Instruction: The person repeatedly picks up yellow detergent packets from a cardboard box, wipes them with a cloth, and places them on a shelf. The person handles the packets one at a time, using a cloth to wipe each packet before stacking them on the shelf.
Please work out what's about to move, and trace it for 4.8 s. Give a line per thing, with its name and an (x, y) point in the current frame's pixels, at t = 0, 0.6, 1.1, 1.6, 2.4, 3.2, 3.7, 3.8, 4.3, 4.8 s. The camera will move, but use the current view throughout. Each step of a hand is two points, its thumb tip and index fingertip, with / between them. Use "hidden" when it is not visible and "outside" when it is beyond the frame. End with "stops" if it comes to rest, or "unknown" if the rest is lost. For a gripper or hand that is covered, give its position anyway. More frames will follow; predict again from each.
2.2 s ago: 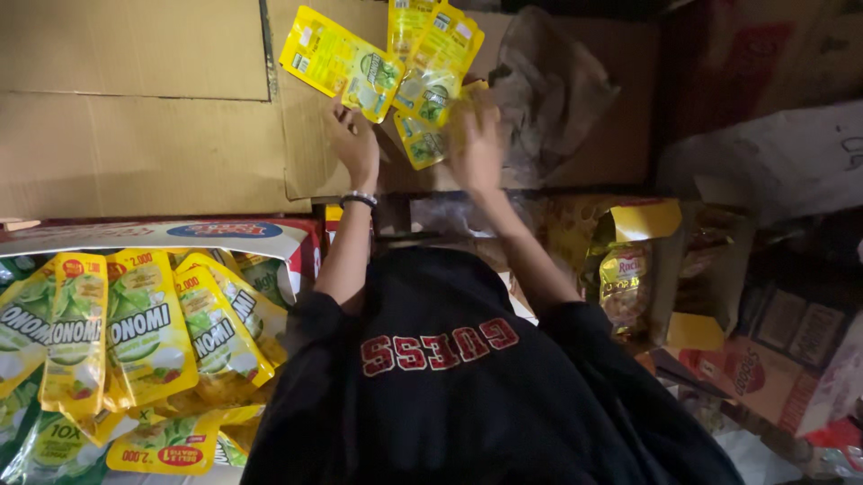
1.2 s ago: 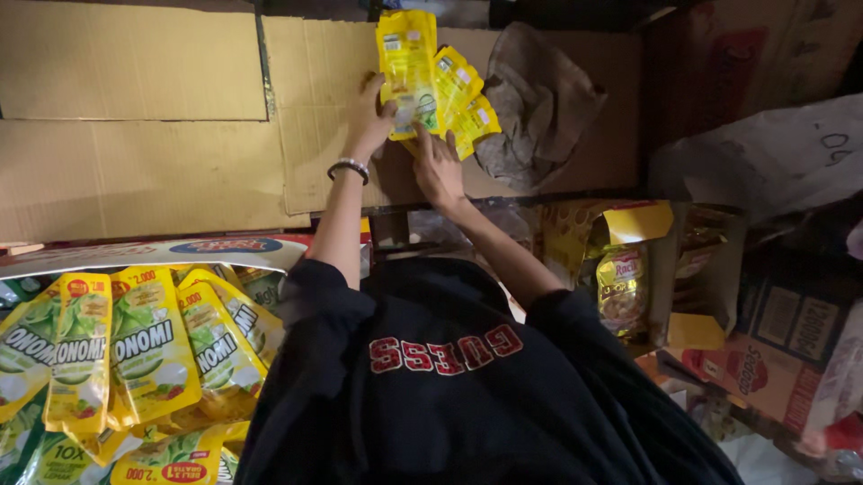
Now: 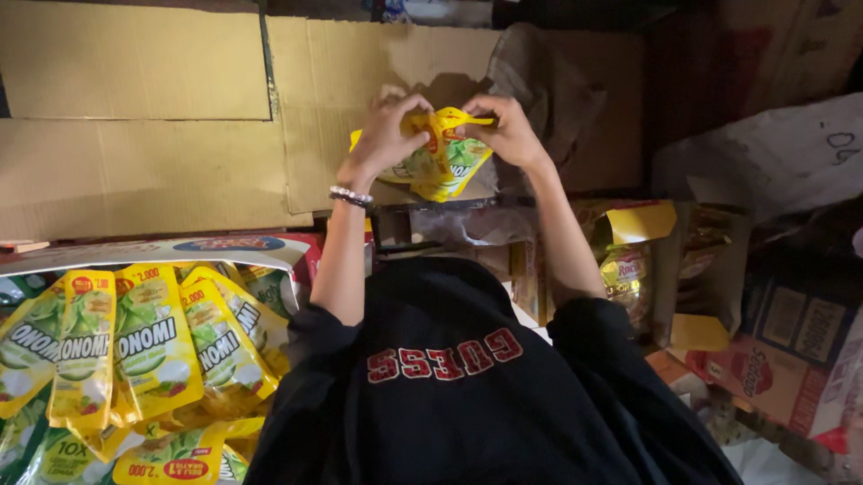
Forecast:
bunch of yellow detergent packets: (434, 152) (427, 149) (405, 123) (397, 126) (384, 145) (357, 117) (390, 152) (392, 148) (391, 146) (399, 130)
grey-brown wiping cloth: (550, 92) (550, 92) (550, 92) (550, 92) (462, 102) (451, 133) (475, 121) (491, 118) (492, 128) (492, 128)
left hand: (424, 131)/(425, 112) (415, 116)/(404, 121) (382, 89)/(367, 86) (397, 130)/(396, 126) (389, 147)/(384, 151) (364, 128)/(367, 127) (371, 129)/(367, 123) (372, 130)/(367, 124) (365, 126)/(369, 123) (372, 125)/(374, 120)
right hand: (458, 131)/(461, 117) (456, 127)/(458, 110) (415, 143)/(416, 131) (417, 128)/(417, 123) (392, 119)/(390, 102) (373, 186)/(381, 184) (543, 96)/(527, 105) (561, 85)/(564, 85) (396, 203)/(422, 179) (440, 118)/(440, 117)

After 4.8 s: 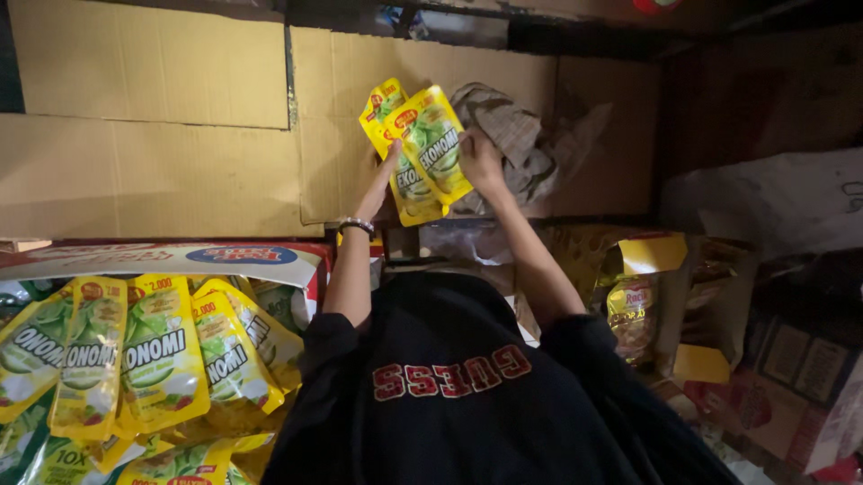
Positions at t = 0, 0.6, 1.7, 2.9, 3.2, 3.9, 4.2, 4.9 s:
bunch of yellow detergent packets: (421, 148) (412, 153) (418, 151) (433, 133) (436, 128) (497, 95) outside outside
left hand: (396, 143)/(396, 136) (391, 140)/(393, 134) (418, 160)/(402, 118) (416, 138)/(427, 130) (426, 131)/(432, 122) (491, 165)/(476, 76) (531, 86)/outside outside
right hand: (462, 139)/(462, 137) (419, 160)/(437, 155) (409, 189)/(425, 149) (449, 155)/(454, 134) (444, 176)/(460, 141) (506, 137)/(502, 118) (547, 60)/(563, 27) outside

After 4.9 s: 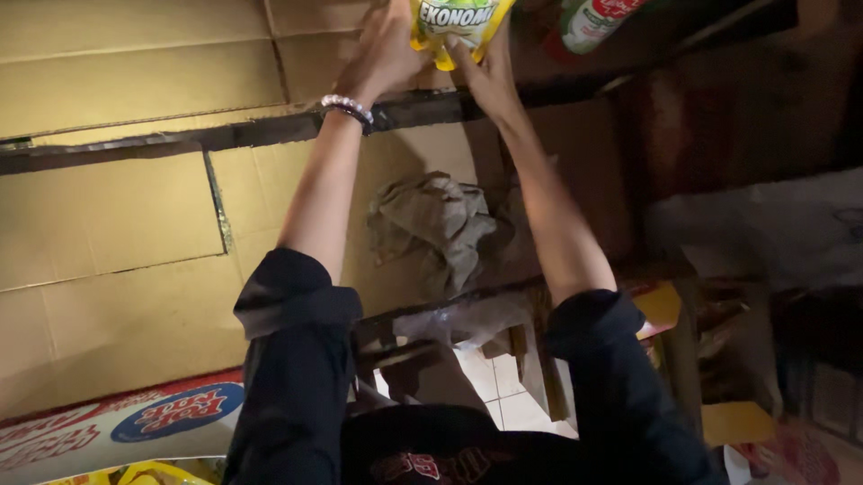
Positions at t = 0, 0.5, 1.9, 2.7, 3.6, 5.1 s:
bunch of yellow detergent packets: (458, 22) (451, 20) outside outside outside hidden
left hand: (435, 51)/outside (431, 60)/outside outside outside outside (395, 175)/(373, 143)
right hand: (453, 44)/outside (459, 37)/outside outside outside outside (400, 173)/(404, 130)

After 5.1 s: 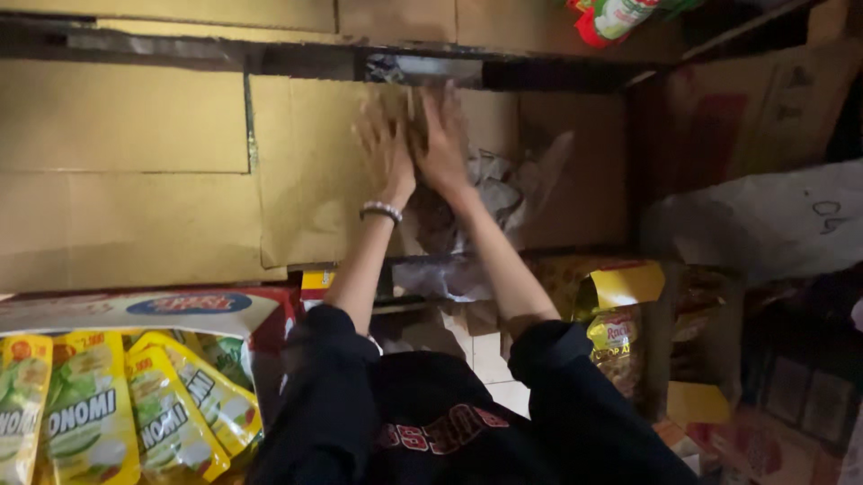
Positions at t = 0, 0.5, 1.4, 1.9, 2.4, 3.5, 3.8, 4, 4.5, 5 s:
bunch of yellow detergent packets: (19, 404) (19, 404) (19, 404) (19, 404) (19, 404) (48, 434) (27, 465) outside outside (129, 434)
left hand: (409, 133)/(394, 95) (364, 243)/(349, 218) (361, 268)/(342, 244) (263, 407)/(196, 373) outside (21, 386)/(6, 374) (4, 412)/outside outside outside outside
right hand: (417, 129)/(429, 85) (363, 243)/(357, 216) (350, 275)/(344, 231) (237, 372)/(206, 323) (107, 472)/(87, 442) (99, 447)/(63, 445) (106, 437)/(77, 435) (98, 438)/(64, 426) (132, 479)/(74, 409) (222, 414)/(194, 342)

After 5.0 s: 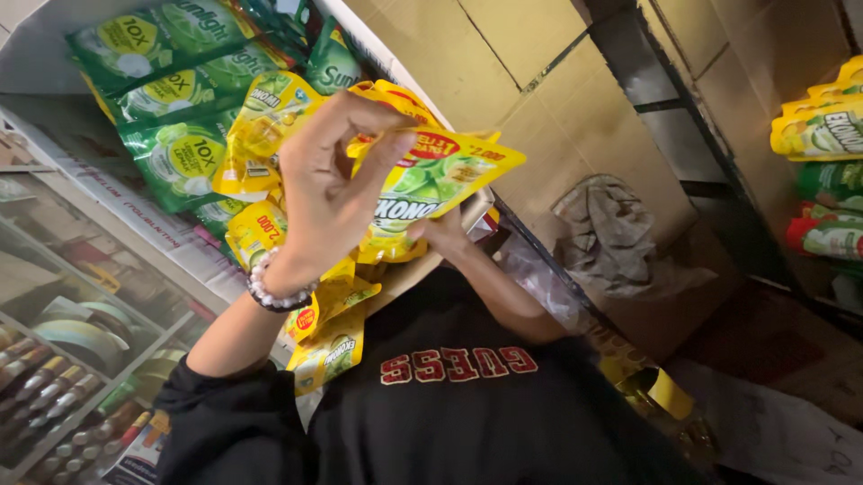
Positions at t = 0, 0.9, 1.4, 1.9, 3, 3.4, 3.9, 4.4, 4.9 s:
bunch of yellow detergent packets: (418, 191) (449, 171) (485, 172) (486, 200) (611, 245) (608, 223) (578, 195) (581, 198) (585, 199)
left hand: (403, 131)/(393, 126) (380, 169)/(372, 107) (345, 237)/(387, 185) (372, 227)/(422, 202) (552, 238)/(579, 221) (592, 253)/(567, 210) (571, 213)/(561, 199) stops
right hand: (412, 230)/(423, 160) (483, 184)/(442, 162) (509, 200)/(470, 176) (477, 255)/(475, 225) (588, 279)/(590, 254) (596, 250)/(596, 236) (581, 208)/(579, 206) (585, 240)/(604, 231) (575, 242)/(596, 230)

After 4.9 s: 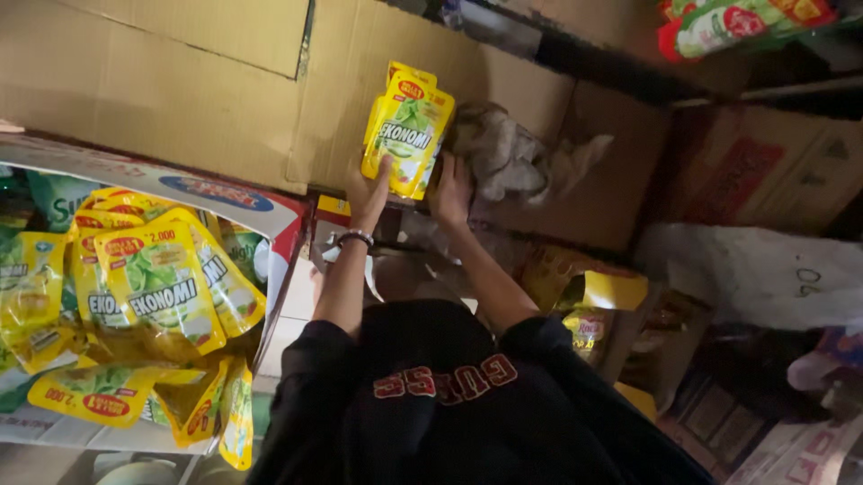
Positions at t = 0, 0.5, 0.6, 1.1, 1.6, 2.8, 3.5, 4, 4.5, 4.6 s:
grey-brown wiping cloth: (510, 154) (510, 154) (510, 154) (510, 154) (510, 154) (516, 161) (499, 157) (499, 138) (513, 147) (511, 146)
left hand: (393, 157)/(376, 148) (396, 153)/(376, 150) (396, 154)/(379, 152) (396, 152)/(366, 145) (402, 149)/(373, 141) (422, 191)/(383, 137) (410, 189)/(377, 141) (416, 188)/(379, 139) stops
right hand: (436, 175)/(444, 151) (440, 178)/(447, 155) (441, 175)/(448, 154) (441, 172)/(448, 154) (446, 175)/(453, 155) (468, 158)/(489, 142) (394, 150)/(400, 122) (408, 120)/(406, 112) (443, 141)/(443, 134) (443, 137)/(443, 130)

